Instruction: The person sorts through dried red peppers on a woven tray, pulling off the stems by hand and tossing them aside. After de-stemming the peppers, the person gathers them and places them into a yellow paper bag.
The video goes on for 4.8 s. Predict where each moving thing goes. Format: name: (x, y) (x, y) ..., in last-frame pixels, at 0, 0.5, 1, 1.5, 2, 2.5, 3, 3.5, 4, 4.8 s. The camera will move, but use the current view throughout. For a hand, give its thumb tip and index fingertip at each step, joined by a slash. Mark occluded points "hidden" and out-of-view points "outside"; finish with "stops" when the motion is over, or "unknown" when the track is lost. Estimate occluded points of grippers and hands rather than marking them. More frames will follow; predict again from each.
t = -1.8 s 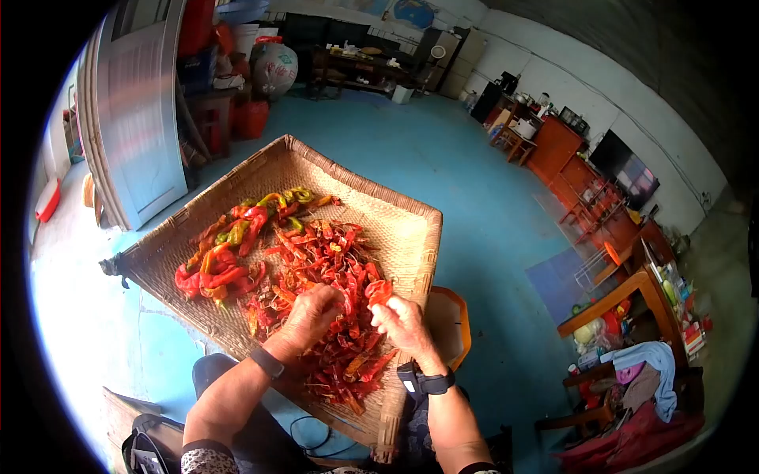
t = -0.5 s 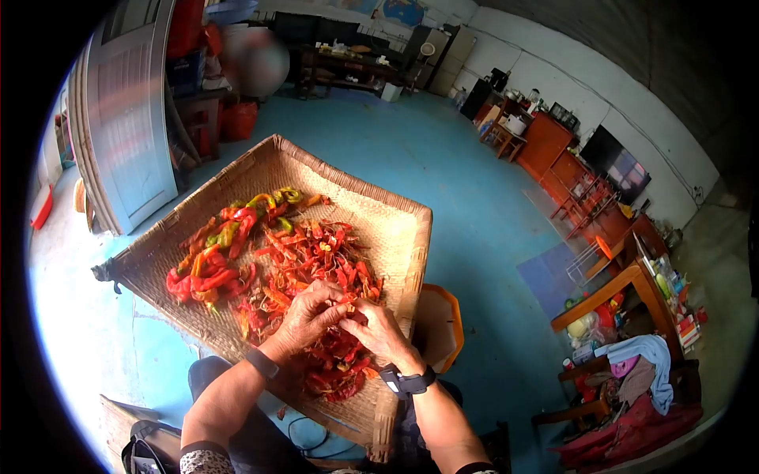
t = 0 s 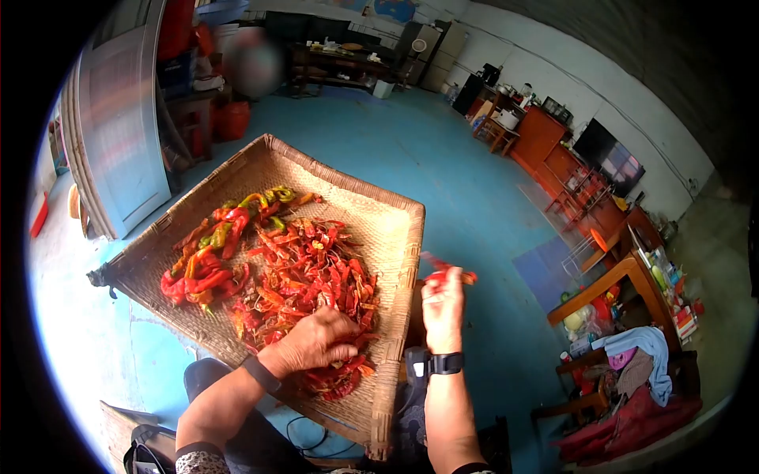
dried red pepper: hidden hidden (331, 303) (349, 297) (398, 278) hidden hidden hidden hidden hidden
left hand: (355, 349)/(356, 326) (343, 343)/(343, 335) (323, 299)/(320, 292) (324, 287)/(324, 277) (351, 346)/(357, 326) (327, 321)/(335, 312) (322, 305)/(321, 293) (322, 325)/(324, 314) (314, 321)/(318, 311) (335, 309)/(330, 298)
right hand: (464, 266)/(447, 267) (355, 306)/(355, 298) (339, 311)/(342, 303) (357, 304)/(356, 298) (413, 280)/(408, 269) (342, 324)/(342, 308) (361, 291)/(365, 293) (392, 295)/(395, 281) (358, 330)/(359, 322) (357, 303)/(360, 301)

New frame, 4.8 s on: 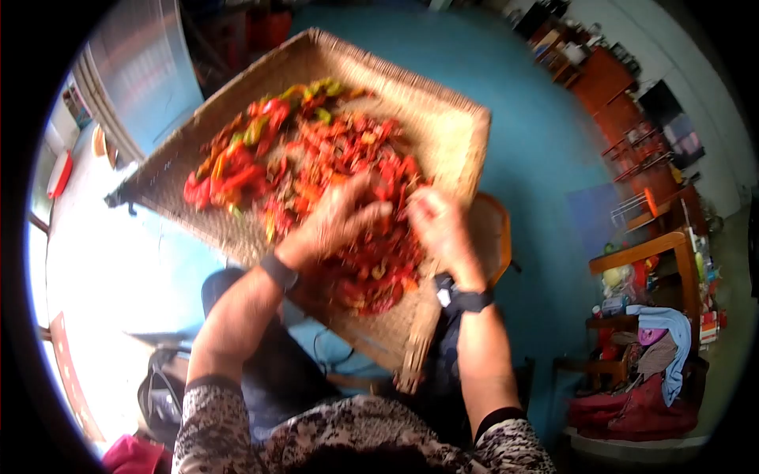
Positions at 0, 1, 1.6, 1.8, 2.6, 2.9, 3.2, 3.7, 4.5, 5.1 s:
left hand: (386, 207)/(381, 194) (379, 248)/(382, 235) (371, 191)/(367, 186) (382, 195)/(383, 193) (365, 207)/(369, 202) (386, 216)/(388, 204) (368, 193)/(368, 187) (377, 198)/(379, 184) (348, 205)/(347, 191) (371, 205)/(373, 195)
right hand: (412, 203)/(415, 201) (413, 232)/(409, 209) (395, 222)/(394, 204) (374, 220)/(377, 197) (494, 196)/(507, 180) (405, 221)/(405, 200) (464, 179)/(461, 178) (390, 210)/(398, 197) (455, 196)/(465, 178) (389, 219)/(392, 204)

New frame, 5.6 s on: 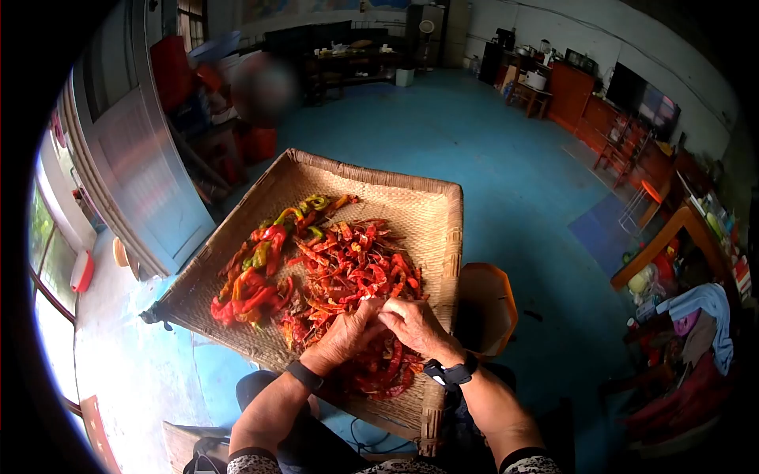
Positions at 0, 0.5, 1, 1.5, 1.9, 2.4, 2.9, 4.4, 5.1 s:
left hand: (380, 328)/(379, 304) (364, 315)/(364, 306) (369, 325)/(371, 320) (372, 326)/(369, 314) (368, 307)/(362, 299) (382, 307)/(377, 296) (375, 329)/(374, 321) (363, 296)/(366, 295) (374, 300)/(374, 307)
right hand: (380, 313)/(387, 311) (480, 265)/(487, 255) (398, 319)/(395, 312) (447, 265)/(446, 258) (447, 269)/(454, 250) (410, 291)/(412, 285) (439, 277)/(445, 255) (383, 311)/(383, 304) (395, 300)/(399, 288)

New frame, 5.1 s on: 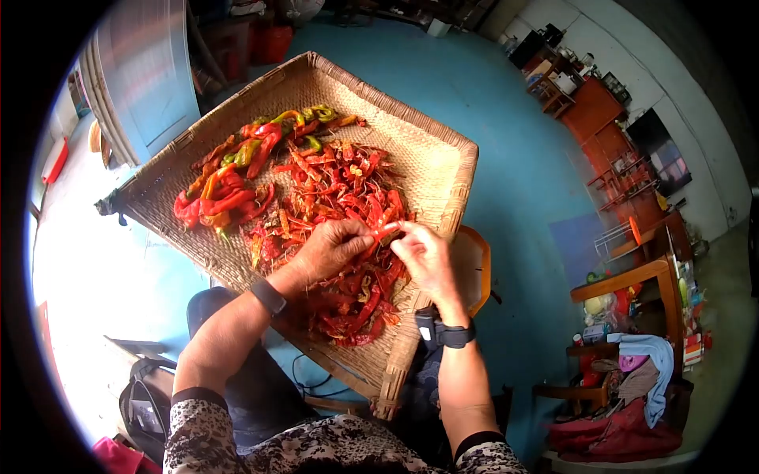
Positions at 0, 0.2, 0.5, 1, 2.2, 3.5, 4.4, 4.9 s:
dried red pepper: (384, 232) (393, 233) (483, 228) hidden hidden hidden hidden hidden
left hand: (371, 235)/(367, 242) (374, 245)/(370, 247) (333, 206)/(335, 187) (360, 233)/(362, 228) (354, 235)/(355, 233) (334, 242)/(328, 241) (329, 238)/(331, 232) (319, 237)/(331, 223)
right hand: (393, 240)/(398, 228) (385, 233)/(387, 236) (491, 220)/(494, 222) (359, 247)/(367, 241) (356, 251)/(360, 247) (408, 245)/(410, 235) (404, 234)/(396, 216) (455, 212)/(461, 215)

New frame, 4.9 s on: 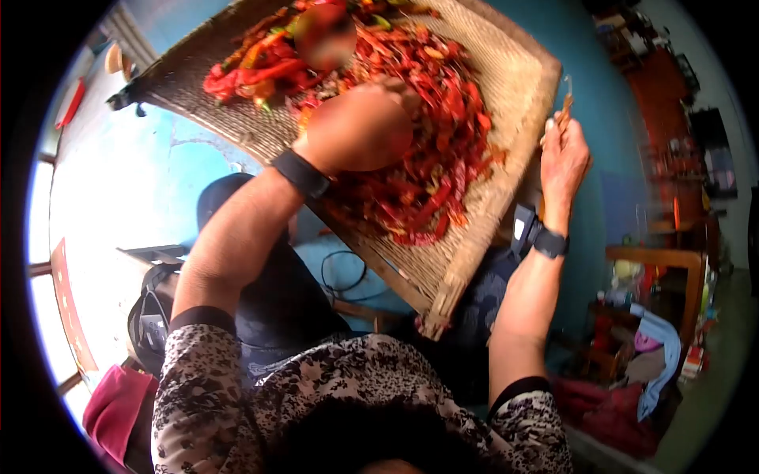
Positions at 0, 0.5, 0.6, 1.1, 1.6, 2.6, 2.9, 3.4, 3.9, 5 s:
left hand: (389, 113)/(406, 99) (487, 283)/(493, 272) (507, 358)/(511, 346) (521, 419)/(515, 402) outside outside (366, 194)/(384, 149) (282, 184)/(302, 150) (276, 177)/(307, 152) (409, 150)/(431, 132)
right hand: (549, 119)/(553, 125) (497, 119)/(501, 120) (461, 139)/(471, 130) (486, 119)/(481, 116) (545, 119)/(539, 120) (576, 179)/(581, 181) (445, 128)/(448, 130) (398, 124)/(399, 128) (422, 108)/(421, 104) (476, 157)/(474, 161)

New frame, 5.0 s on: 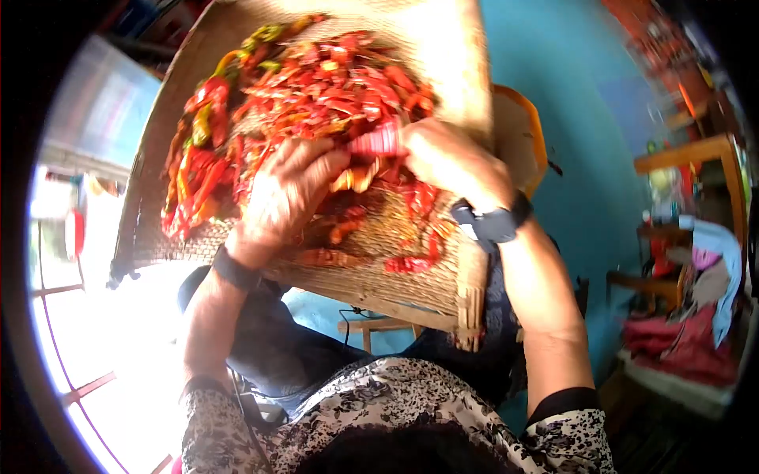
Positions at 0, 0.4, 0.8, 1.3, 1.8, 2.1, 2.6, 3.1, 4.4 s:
dried orange pepper: (355, 178) (252, 98) (292, 105) (329, 127) (363, 100) (505, 37) hidden hidden hidden
dried red pepper: hidden hidden hidden hidden (310, 137) (278, 111) (284, 125) (251, 122) hidden
left hand: (327, 183)/(336, 155) (261, 114)/(268, 107) (292, 125)/(303, 110) (314, 149)/(313, 132) (319, 155)/(314, 153) (290, 133)/(298, 115) (306, 141)/(313, 119) (281, 117)/(286, 106) (295, 128)/(299, 130)
right hand: (412, 148)/(411, 154) (432, 56)/(432, 59) (385, 103)/(376, 50) (372, 78)/(367, 82) (371, 92)/(365, 80) (507, 39)/(513, 32) (374, 158)/(365, 137) (388, 95)/(386, 93) (386, 146)/(386, 140)

